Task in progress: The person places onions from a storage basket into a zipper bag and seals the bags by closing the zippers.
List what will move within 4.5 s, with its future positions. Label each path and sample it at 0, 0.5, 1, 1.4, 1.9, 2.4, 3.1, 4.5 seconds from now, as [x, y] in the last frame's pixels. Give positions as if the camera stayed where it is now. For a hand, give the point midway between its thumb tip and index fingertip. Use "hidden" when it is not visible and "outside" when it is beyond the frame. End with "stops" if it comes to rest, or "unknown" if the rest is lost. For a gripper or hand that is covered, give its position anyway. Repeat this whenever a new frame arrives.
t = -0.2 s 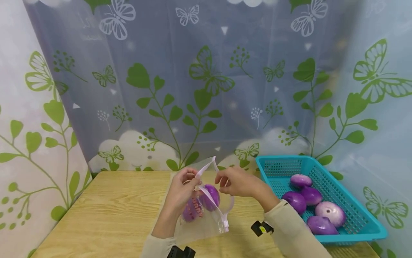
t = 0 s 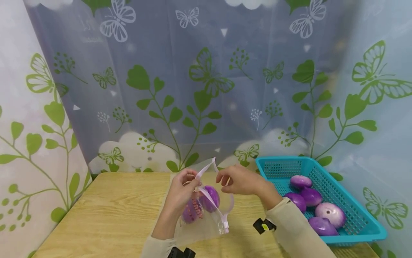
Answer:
right hand: [220, 184] [229, 176] [234, 174] [240, 174] [246, 174] [253, 175] [279, 181] [281, 194]

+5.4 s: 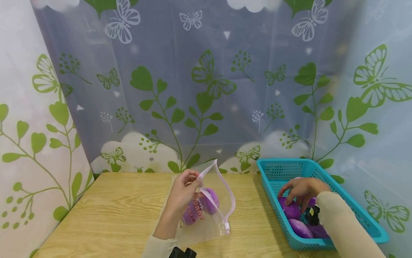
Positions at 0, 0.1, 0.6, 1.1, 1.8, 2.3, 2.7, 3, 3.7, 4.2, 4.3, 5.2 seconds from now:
purple onion: [290, 207] [290, 207] [290, 207] [290, 207] [289, 189] [282, 182] [276, 181] [272, 180] [257, 183] [247, 185] [243, 186] [228, 194]
right hand: [278, 197] [278, 197] [278, 198] [278, 197] [279, 179] [276, 171] [269, 171] [265, 171] [250, 174] [241, 177] [237, 177] [223, 186]

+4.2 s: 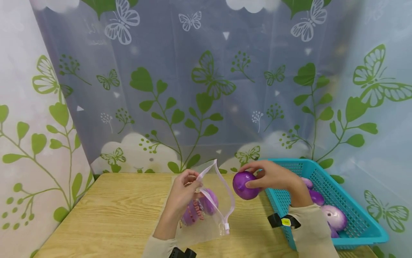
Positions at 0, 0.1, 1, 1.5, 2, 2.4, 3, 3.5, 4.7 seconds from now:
purple onion: [246, 185] [243, 186] [228, 194] [226, 194] [222, 194] [220, 192] [219, 193] [217, 195] [216, 207]
right hand: [241, 177] [237, 178] [223, 186] [221, 187] [217, 186] [216, 184] [215, 186] [213, 187] [212, 199]

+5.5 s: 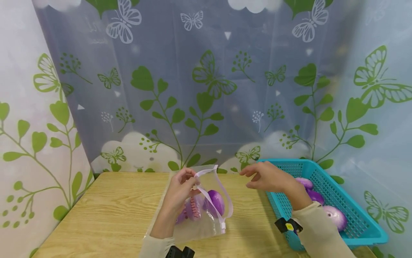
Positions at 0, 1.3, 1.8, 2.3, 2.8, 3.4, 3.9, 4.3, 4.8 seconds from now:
pale purple and white onion: [304, 184] [304, 184] [304, 184] [300, 184] [295, 185] [288, 191] [286, 193] [284, 195] [282, 198]
right hand: [241, 178] [294, 172] [299, 176] [299, 178] [293, 176] [282, 180] [278, 182] [276, 184] [273, 188]

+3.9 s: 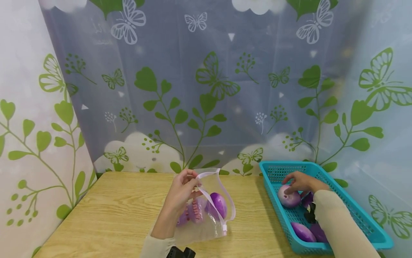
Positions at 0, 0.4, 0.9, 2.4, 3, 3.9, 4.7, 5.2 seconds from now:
pale purple and white onion: [289, 196] [287, 197] [285, 200] [282, 180] [268, 180] [234, 184] [218, 184] [214, 186]
right hand: [281, 185] [279, 186] [275, 190] [276, 171] [262, 171] [232, 176] [217, 178] [216, 180]

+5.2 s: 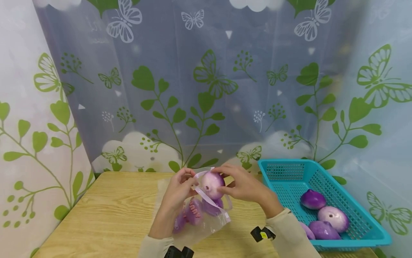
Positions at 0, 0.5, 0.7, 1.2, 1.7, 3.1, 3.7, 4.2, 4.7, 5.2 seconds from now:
clear zipper bag: [198, 209] [195, 208] [195, 208] [195, 210] [199, 211] [202, 212] [204, 214] stops
purple onion: [193, 212] [190, 213] [191, 214] [186, 221] [184, 224] [185, 227] [186, 229] stops
purple onion: [213, 204] [210, 203] [209, 203] [205, 210] [204, 214] [206, 217] [208, 221] stops
pale purple and white onion: [212, 185] [208, 185] [207, 185] [199, 191] hidden hidden hidden hidden hidden hidden
left hand: [198, 175] [197, 175] [198, 175] [197, 174] [196, 173] [200, 175] [207, 178] stops
right hand: [214, 179] [214, 182] [213, 185] [211, 189] [213, 188] [240, 176] [247, 177] [248, 177] [251, 176] [262, 187]

